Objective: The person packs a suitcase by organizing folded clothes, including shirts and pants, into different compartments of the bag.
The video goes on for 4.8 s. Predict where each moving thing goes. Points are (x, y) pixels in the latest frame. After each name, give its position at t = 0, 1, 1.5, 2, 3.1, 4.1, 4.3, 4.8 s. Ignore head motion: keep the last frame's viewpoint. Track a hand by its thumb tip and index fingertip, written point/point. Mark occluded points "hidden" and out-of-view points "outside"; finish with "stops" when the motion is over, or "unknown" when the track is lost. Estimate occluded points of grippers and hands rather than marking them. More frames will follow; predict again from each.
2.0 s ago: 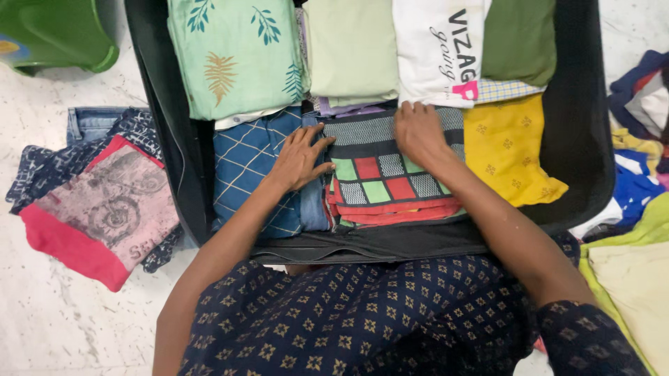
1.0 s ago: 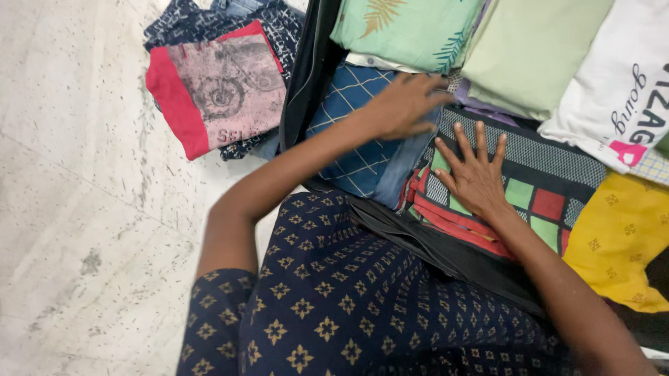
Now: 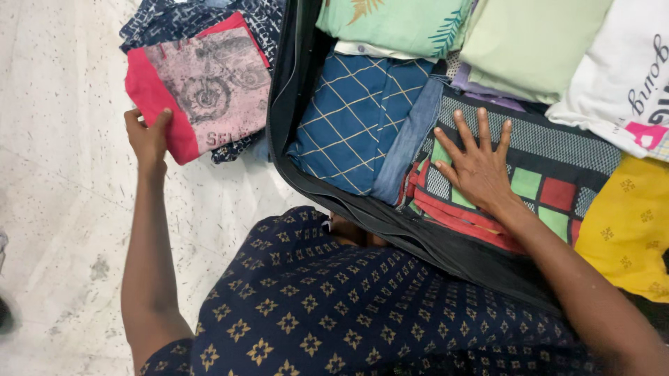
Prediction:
pink T-shirt with motorcycle print: (201, 87) (193, 82) (360, 59) (466, 124) (494, 149) stops
left hand: (166, 109)/(146, 109) (138, 82)/(144, 76) outside (409, 97)/(413, 79) (438, 135)/(436, 127) (433, 142)/(432, 126) (433, 143)/(432, 126) (440, 142)/(441, 124)
right hand: (435, 164)/(436, 131) (437, 167)/(438, 133) (459, 151)/(460, 126) (572, 117)/(516, 106) (582, 148)/(615, 118) (471, 154)/(495, 114) (445, 171)/(451, 133) (507, 137)/(529, 100)

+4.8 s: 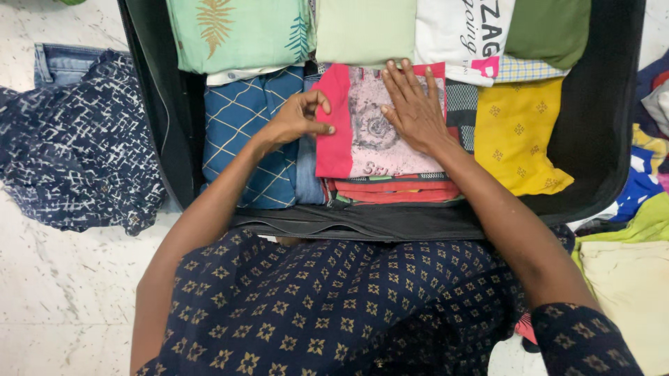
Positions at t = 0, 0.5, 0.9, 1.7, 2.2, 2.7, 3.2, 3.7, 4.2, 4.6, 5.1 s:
pink T-shirt with motorcycle print: (380, 121) (380, 119) (380, 119) (380, 118) (380, 116) (382, 117) (401, 109) (394, 100) (345, 127) (342, 122) (340, 119)
left hand: (331, 132)/(325, 115) (327, 129)/(326, 108) (326, 130)/(326, 108) (325, 126)/(330, 104) (326, 119)/(334, 102) (334, 124)/(346, 85) (371, 174)/(425, 167) (340, 173)/(336, 169) (318, 149)/(319, 147) (348, 176)/(337, 159) (355, 201)/(350, 173)
right hand: (382, 107)/(386, 70) (360, 132)/(359, 93) (356, 139)/(347, 104) (344, 162)/(334, 121) (378, 104)/(382, 67) (382, 107)/(384, 87) (373, 149)/(362, 139) (411, 100)/(406, 80) (411, 89)/(409, 73) (396, 112)/(401, 78) (395, 105)/(404, 75)

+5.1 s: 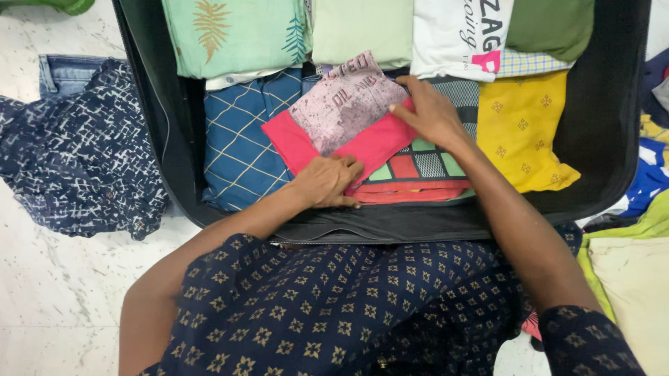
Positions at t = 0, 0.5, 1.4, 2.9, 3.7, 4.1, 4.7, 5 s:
pink T-shirt with motorcycle print: (341, 123) (342, 123) (268, 77) (256, 153) stops
left hand: (356, 205)/(351, 177) (348, 180)/(363, 170) (211, 102)/(209, 73) (210, 192)/(241, 109) (212, 189)/(240, 111) (215, 192)/(239, 113) (222, 176)/(239, 115) (234, 155)/(238, 117)
right hand: (395, 108)/(404, 79) (394, 122)/(388, 77) (346, 71)/(335, 44) (302, 208)/(264, 137) (301, 197)/(265, 150) stops

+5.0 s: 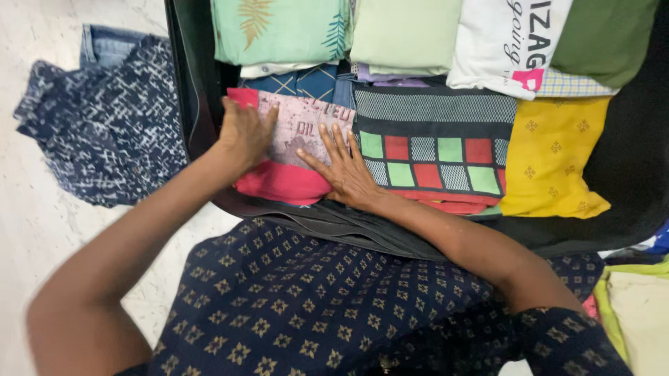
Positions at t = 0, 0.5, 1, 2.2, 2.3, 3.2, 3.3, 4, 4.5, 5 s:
left hand: (264, 149)/(271, 113) (340, 116)/(343, 77) (340, 113)/(340, 78) (373, 181)/(375, 109) (372, 181)/(377, 111) (377, 189)/(385, 119) (377, 191)/(385, 119) (372, 199)/(386, 120) stops
right hand: (325, 196)/(299, 150) (328, 197)/(305, 149) (389, 155)/(378, 118) (387, 190)/(372, 148) (387, 204)/(366, 168) (406, 197)/(384, 160) (434, 191)/(409, 138) (471, 209)/(436, 142) (466, 205)/(439, 146) (461, 178)/(464, 113)

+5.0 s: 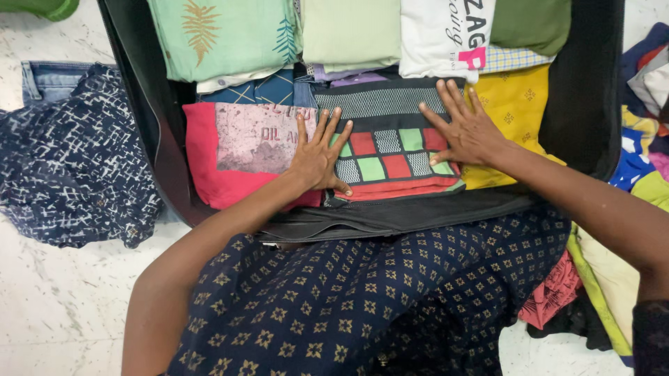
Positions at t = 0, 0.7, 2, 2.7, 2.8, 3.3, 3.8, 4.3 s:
left hand: (349, 198)/(348, 122) (349, 197)/(349, 121) (350, 197)/(345, 124) (357, 177)/(338, 112) (357, 174)/(335, 109) (353, 173)/(339, 112) (352, 172)/(346, 117) (349, 151)/(334, 103)
right hand: (429, 164)/(421, 102) (439, 192)/(410, 132) (349, 138)/(338, 103) (347, 138)/(345, 94) (347, 137)/(349, 91) (346, 136)/(348, 91) (347, 135)/(348, 94) (347, 137)/(344, 95)

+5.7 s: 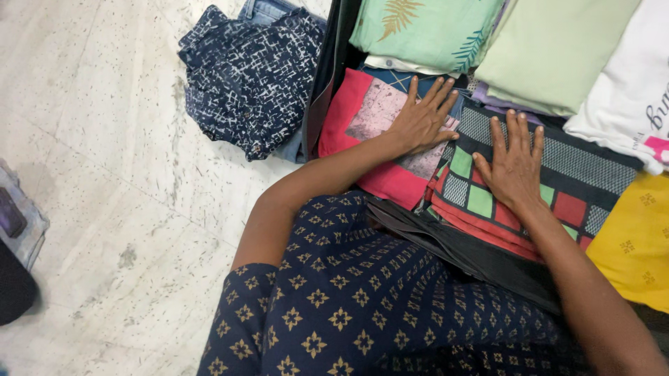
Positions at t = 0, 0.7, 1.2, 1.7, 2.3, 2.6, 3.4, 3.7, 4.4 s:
navy and white patterned garment: (253, 79) (253, 79) (253, 79) (250, 68) (371, 30) (561, 93) (573, 91) (579, 95) (566, 123)
left hand: (458, 137)/(454, 92) (402, 68)/(399, 25) (300, 117)/(279, 80) (264, 94)/(251, 72) outside (450, 48)/(460, 53) (548, 164)/(550, 99) (550, 128)/(564, 73) (377, 96)/(381, 71)
right hand: (474, 156)/(495, 119) (476, 158)/(498, 120) (476, 158)/(498, 120) (477, 158)/(499, 120) (504, 142)/(520, 116) (573, 128)/(546, 122) (556, 138)/(533, 129) (561, 139)/(549, 124) outside

